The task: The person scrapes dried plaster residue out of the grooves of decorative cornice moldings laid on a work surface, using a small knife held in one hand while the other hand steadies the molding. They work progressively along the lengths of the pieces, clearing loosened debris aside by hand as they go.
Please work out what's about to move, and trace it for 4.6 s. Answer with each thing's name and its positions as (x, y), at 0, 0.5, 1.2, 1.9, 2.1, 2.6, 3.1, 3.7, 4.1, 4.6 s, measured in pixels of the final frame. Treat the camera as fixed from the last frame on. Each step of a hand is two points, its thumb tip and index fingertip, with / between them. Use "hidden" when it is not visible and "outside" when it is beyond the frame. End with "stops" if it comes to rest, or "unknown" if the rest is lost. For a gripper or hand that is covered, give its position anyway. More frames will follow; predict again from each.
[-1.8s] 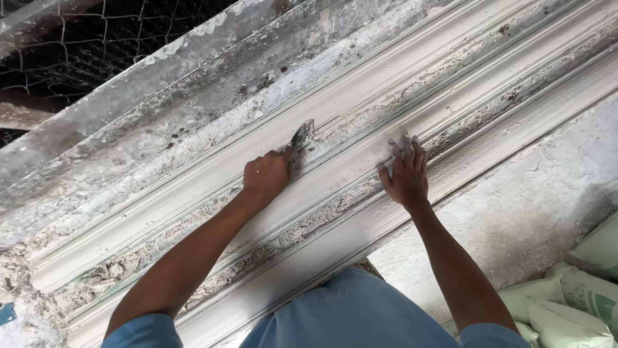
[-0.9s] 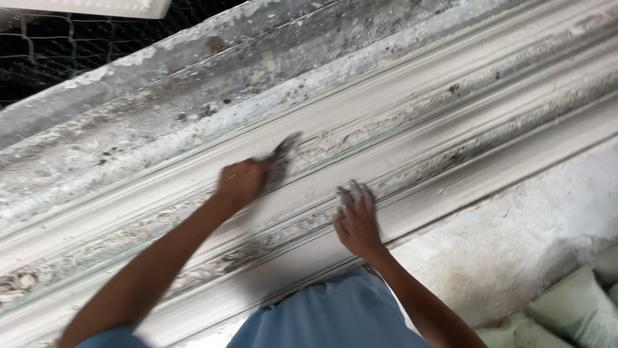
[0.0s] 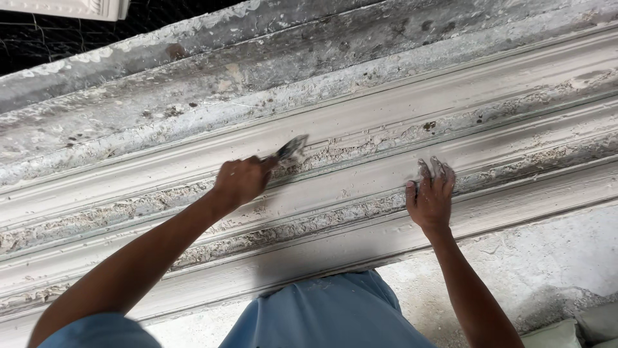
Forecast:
small putty knife: (281, 155) (277, 154) (328, 140) (316, 144) (375, 131) (395, 121) (401, 120) (487, 95) (465, 120) (440, 198)
left hand: (270, 170)/(279, 158) (270, 168)/(277, 157) (317, 154)/(323, 144) (311, 162)/(318, 147) (363, 144)/(364, 135) (382, 137)/(385, 127) (393, 132)/(390, 128) (472, 106)/(471, 102) (457, 140)/(459, 132) (453, 216)/(426, 207)
right hand: (410, 181)/(422, 163) (411, 180)/(423, 163) (412, 180)/(426, 162) (495, 161)/(514, 141) (496, 157)/(516, 138) (497, 157)/(515, 139) (495, 156)/(513, 138) (491, 157)/(509, 138) (509, 166)/(515, 146) (469, 184)/(465, 178)

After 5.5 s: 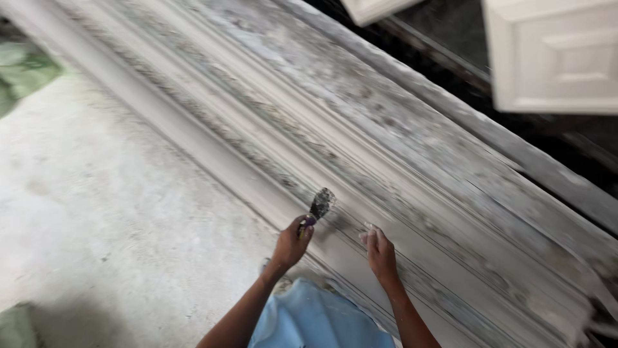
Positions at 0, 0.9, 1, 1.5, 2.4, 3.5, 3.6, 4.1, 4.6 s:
small putty knife: (316, 211) (361, 171) (359, 166) (370, 178) (393, 189) (402, 196) (394, 193) (412, 205) (407, 202)
left hand: (311, 227)/(306, 216) (354, 173)/(360, 167) (350, 168)/(359, 163) (355, 178)/(364, 179) (379, 188)/(389, 188) (390, 194)/(397, 195) (386, 197)/(392, 198) (398, 201)/(401, 203) (397, 206)/(403, 206)
right hand: (373, 232)/(367, 227) (447, 298)/(470, 294) (450, 299)/(471, 296) (450, 299)/(473, 296) (450, 297)/(473, 295) stops

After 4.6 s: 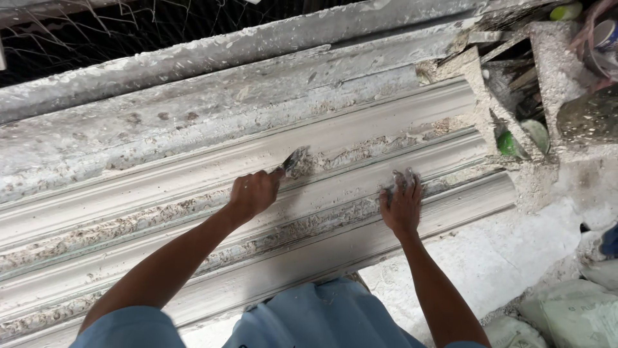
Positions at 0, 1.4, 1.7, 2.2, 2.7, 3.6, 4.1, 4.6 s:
small putty knife: (286, 166) (299, 160) (299, 160) (319, 155) (300, 158) (309, 156) (302, 158) (312, 154)
left hand: (282, 181)/(288, 171) (288, 175)/(299, 158) (290, 175)/(297, 159) (303, 162)/(318, 147) (292, 173)/(297, 157) (296, 170)/(302, 158) (296, 172)/(298, 160) (302, 166)/(307, 153)

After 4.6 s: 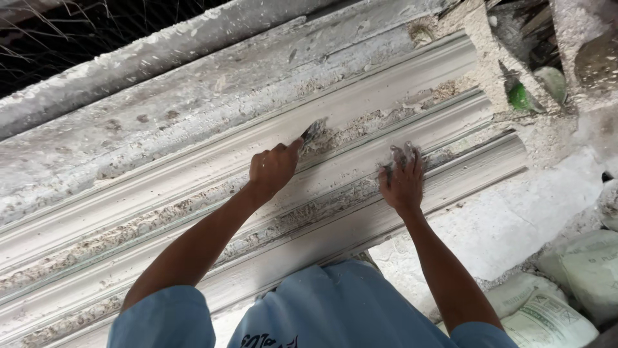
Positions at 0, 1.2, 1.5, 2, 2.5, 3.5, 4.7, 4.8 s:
small putty knife: (302, 140) (305, 138) (296, 142) (299, 139) (320, 134) (326, 129) (332, 129) (333, 126)
left hand: (294, 153)/(297, 139) (297, 154)/(301, 139) (285, 159)/(290, 143) (291, 157)/(295, 141) (302, 152)/(307, 135) (308, 145)/(313, 130) (323, 143)/(327, 129) (325, 141)/(329, 128)

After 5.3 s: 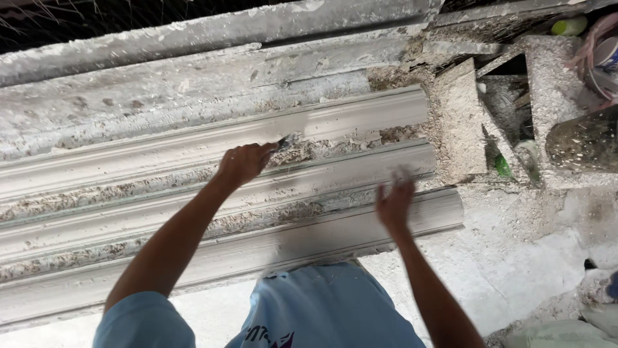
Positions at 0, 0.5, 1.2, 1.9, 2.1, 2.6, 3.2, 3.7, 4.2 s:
small putty knife: (276, 147) (283, 148) (294, 148) (297, 145) (306, 144) (317, 140) (310, 142) (321, 136) (319, 140)
left hand: (272, 156)/(274, 146) (284, 160)/(288, 148) (295, 160)/(299, 148) (293, 159)/(297, 146) (298, 157)/(303, 144) (314, 145)/(321, 135) (305, 152)/(308, 140) (313, 147)/(317, 140) (308, 150)/(313, 139)
right hand: (380, 184)/(392, 168) (420, 132)/(432, 124) (417, 133)/(430, 125) (417, 134)/(433, 125) (417, 132)/(433, 123) (418, 134)/(433, 128) (415, 131)/(432, 122) (416, 132)/(426, 131) (416, 134)/(432, 126)

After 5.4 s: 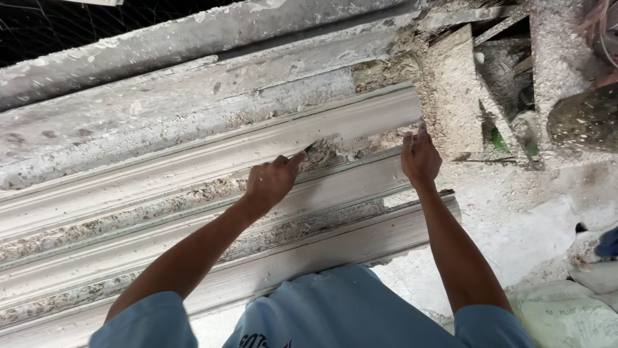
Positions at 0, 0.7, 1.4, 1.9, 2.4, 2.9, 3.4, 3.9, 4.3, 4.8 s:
small putty knife: (305, 152) (300, 159) (306, 155) (281, 166) (300, 164) (293, 164) (291, 164) (308, 162) (307, 161) (352, 150)
left hand: (295, 167)/(300, 153) (293, 176)/(297, 161) (297, 171)/(300, 155) (275, 179)/(275, 166) (292, 178)/(297, 168) (289, 176)/(294, 167) (289, 176)/(296, 166) (295, 176)/(306, 163) (302, 176)/(309, 163) (337, 166)/(344, 155)

